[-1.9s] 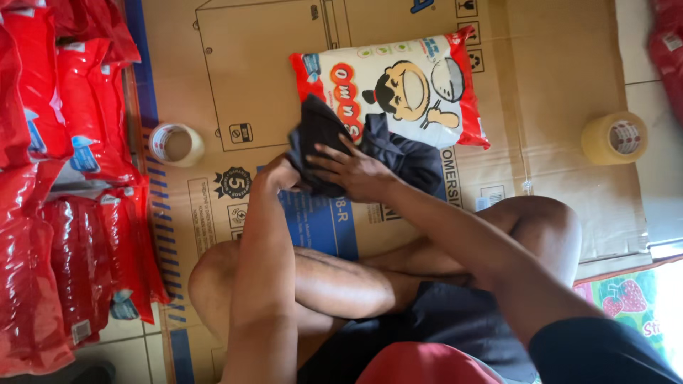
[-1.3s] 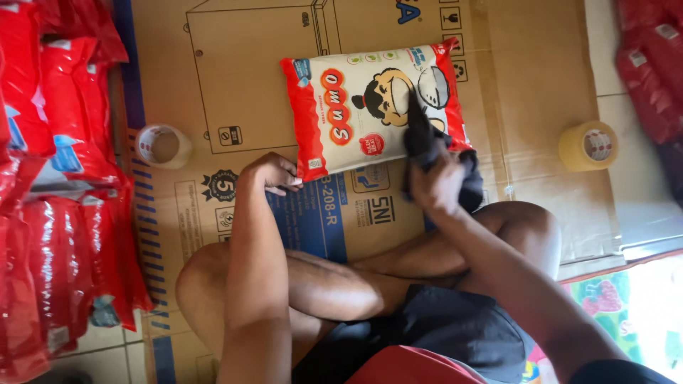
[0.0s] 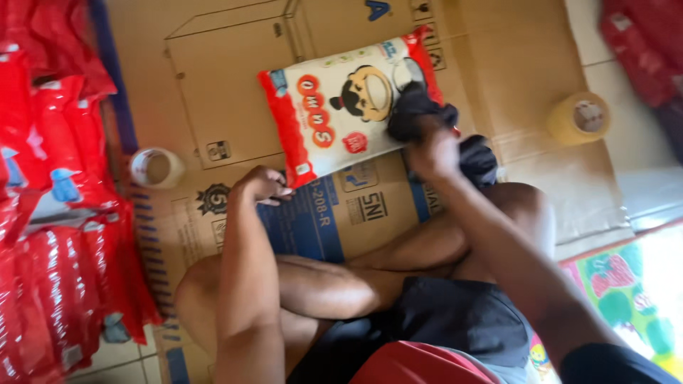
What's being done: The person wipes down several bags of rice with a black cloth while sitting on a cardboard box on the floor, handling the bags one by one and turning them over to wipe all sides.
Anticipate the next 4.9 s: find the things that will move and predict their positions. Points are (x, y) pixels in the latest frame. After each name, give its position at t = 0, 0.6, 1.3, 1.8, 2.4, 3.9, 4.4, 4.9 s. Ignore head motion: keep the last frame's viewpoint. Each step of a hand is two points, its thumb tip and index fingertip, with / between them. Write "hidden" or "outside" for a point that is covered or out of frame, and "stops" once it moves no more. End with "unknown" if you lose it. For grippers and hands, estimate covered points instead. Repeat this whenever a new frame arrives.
white and red Sumo rice bag: (354, 107) (355, 104) (353, 102) (355, 104) (355, 102) (360, 93) stops
black cloth: (440, 134) (385, 172) (473, 147) (418, 144) (466, 126) (448, 132) (373, 101) (351, 97)
left hand: (294, 194)/(289, 186) (279, 189)/(289, 182) (296, 181)/(292, 183) (289, 174)/(285, 176) (302, 132)/(283, 113) (331, 146)/(298, 102) stops
right hand: (414, 137)/(414, 117) (336, 191)/(337, 187) (430, 148)/(437, 136) (385, 159)/(378, 148) (418, 130)/(435, 102) (394, 131)/(408, 114) (291, 80)/(300, 54) (290, 65)/(301, 55)

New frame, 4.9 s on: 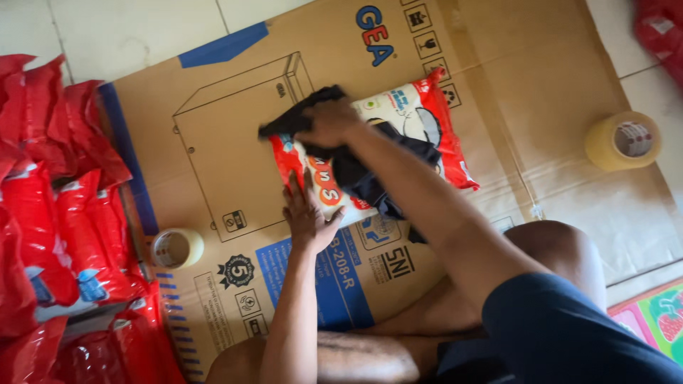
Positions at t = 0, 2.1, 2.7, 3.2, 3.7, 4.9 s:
black cloth: (361, 155) (336, 169) (398, 163) (391, 191) (339, 194) (325, 178)
left hand: (344, 211)/(305, 171) (303, 200)/(296, 187) (293, 193)/(286, 176) (295, 190)/(289, 173) (286, 206)/(280, 189) (287, 218)/(293, 212)
right hand: (294, 135)/(304, 118) (285, 169)/(276, 141) (415, 117)/(440, 88) (385, 187)/(415, 154) (319, 173)/(315, 131) (275, 158)/(269, 130)

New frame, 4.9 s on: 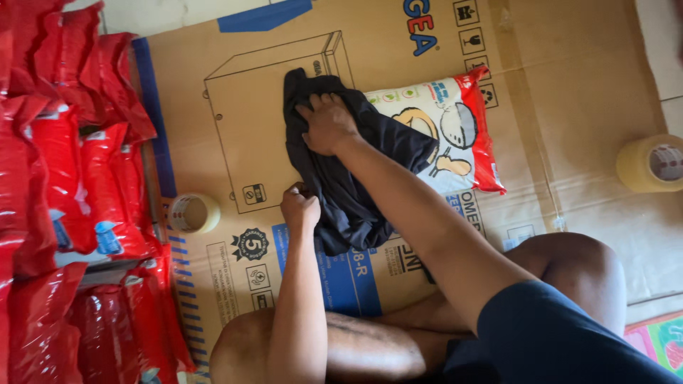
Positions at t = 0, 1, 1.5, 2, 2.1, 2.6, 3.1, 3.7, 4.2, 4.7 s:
black cloth: (350, 162) (431, 185) (339, 214) (424, 196) (430, 202) (441, 207) (486, 215) (392, 228) (459, 218) (497, 207)
left hand: (306, 198)/(313, 193) (310, 186)/(312, 190) (292, 221)/(295, 210) (325, 217)/(316, 214) (329, 218)/(318, 215) (334, 219)/(322, 217) (323, 226)/(318, 216) (307, 223)/(309, 217) (318, 218)/(314, 217) (317, 216)/(312, 214)
right hand: (304, 135)/(300, 106) (456, 171)/(493, 149) (326, 227)/(316, 210) (434, 193)/(447, 144) (454, 194)/(472, 145) (486, 176)/(493, 165) (547, 180)/(541, 177) (374, 229)/(373, 232) (429, 199)/(421, 200) (492, 183)/(491, 181)

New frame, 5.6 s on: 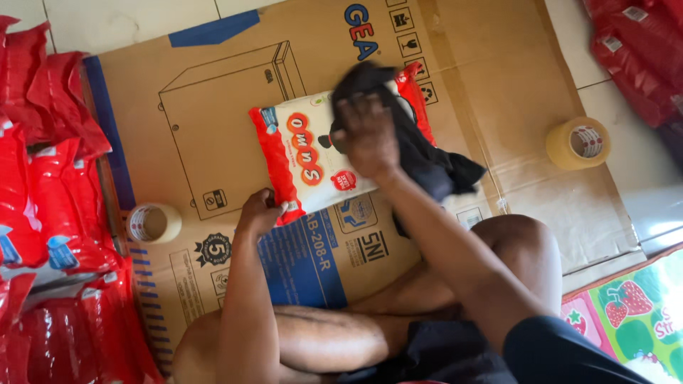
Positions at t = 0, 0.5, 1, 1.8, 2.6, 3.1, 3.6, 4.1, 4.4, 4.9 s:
black cloth: (403, 139) (317, 159) (368, 149) (399, 151) (396, 150) (338, 174) (421, 179) (423, 201) stops
left hand: (287, 207)/(280, 204) (292, 207)/(286, 204) (289, 208)/(282, 208) (288, 207)/(281, 208) (290, 207)/(283, 208) (281, 215)/(276, 212) (286, 208)/(278, 211) (287, 206)/(287, 211) (285, 204)/(287, 210) (293, 202)/(293, 214)
right hand: (330, 140)/(335, 112) (268, 157)/(258, 126) (351, 84)/(379, 72) (387, 89)/(418, 85) (396, 79)/(409, 82) (279, 197)/(274, 175) (404, 149)/(419, 122) (431, 158)/(441, 164) (432, 160)/(437, 164) (431, 153)/(441, 166)

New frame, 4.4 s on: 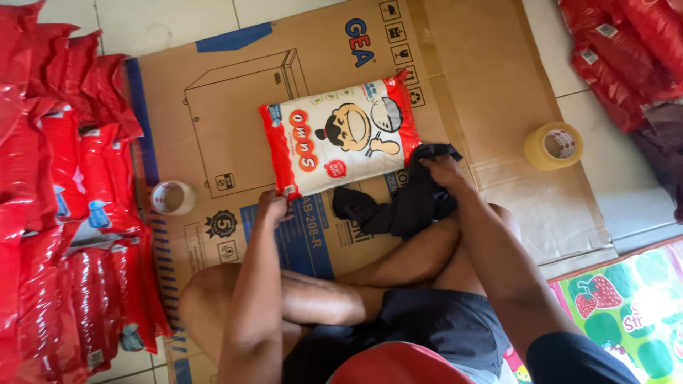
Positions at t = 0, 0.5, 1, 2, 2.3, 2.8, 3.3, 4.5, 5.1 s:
white and red Sumo rice bag: (341, 135) (337, 135) (347, 162) (335, 131) (336, 131) (338, 144) (347, 141) stops
black cloth: (411, 197) (408, 195) (414, 198) (410, 179) (424, 171) (416, 133) (344, 182) (407, 131) (387, 144)
left hand: (286, 188)/(287, 194) (292, 185)/(292, 196) (272, 184)/(275, 201) (299, 159)/(278, 163) (302, 162)/(284, 172) (294, 182)/(299, 192) (286, 194)/(293, 187) (298, 194)/(298, 198) (347, 208)/(343, 212)
right hand: (417, 154)/(424, 159) (417, 147)/(428, 161) (438, 151)/(438, 161) (422, 131)/(425, 142) (452, 144)/(451, 140) (392, 123)/(410, 103) (319, 213)/(313, 195) (387, 143)/(386, 115) (351, 163)/(351, 130)

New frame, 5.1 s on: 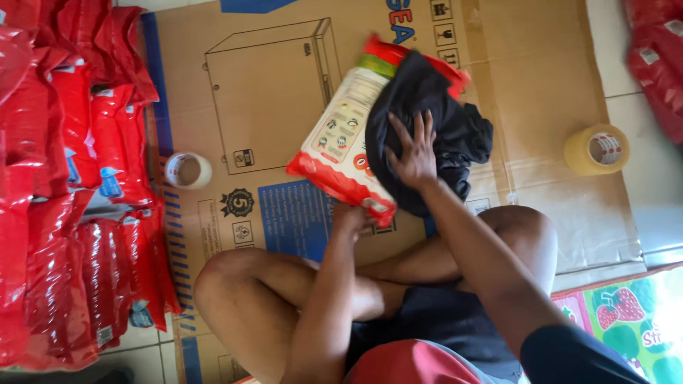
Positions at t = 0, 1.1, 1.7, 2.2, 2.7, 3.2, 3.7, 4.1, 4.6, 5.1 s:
white and red Sumo rice bag: (377, 130) (366, 123) (379, 120) (369, 120) (362, 125) stops
black cloth: (427, 133) (439, 171) (418, 106) (422, 127) (440, 181) (379, 161) (365, 124) (398, 126) (375, 122) (362, 119)
left hand: (375, 198)/(368, 201) (364, 177)/(324, 167) (370, 162)/(336, 140) (365, 159)/(330, 139) (339, 198)/(319, 184) (337, 214)/(328, 201) (337, 213)/(324, 206) stops
right hand: (385, 150)/(390, 115) (400, 175)/(425, 143) (391, 77)/(405, 59) (390, 107)/(409, 96) (392, 195)/(412, 160) (331, 185)/(320, 157) (310, 94)/(308, 72) (368, 47)/(390, 51) (313, 93)/(318, 67) (304, 86)/(300, 71)

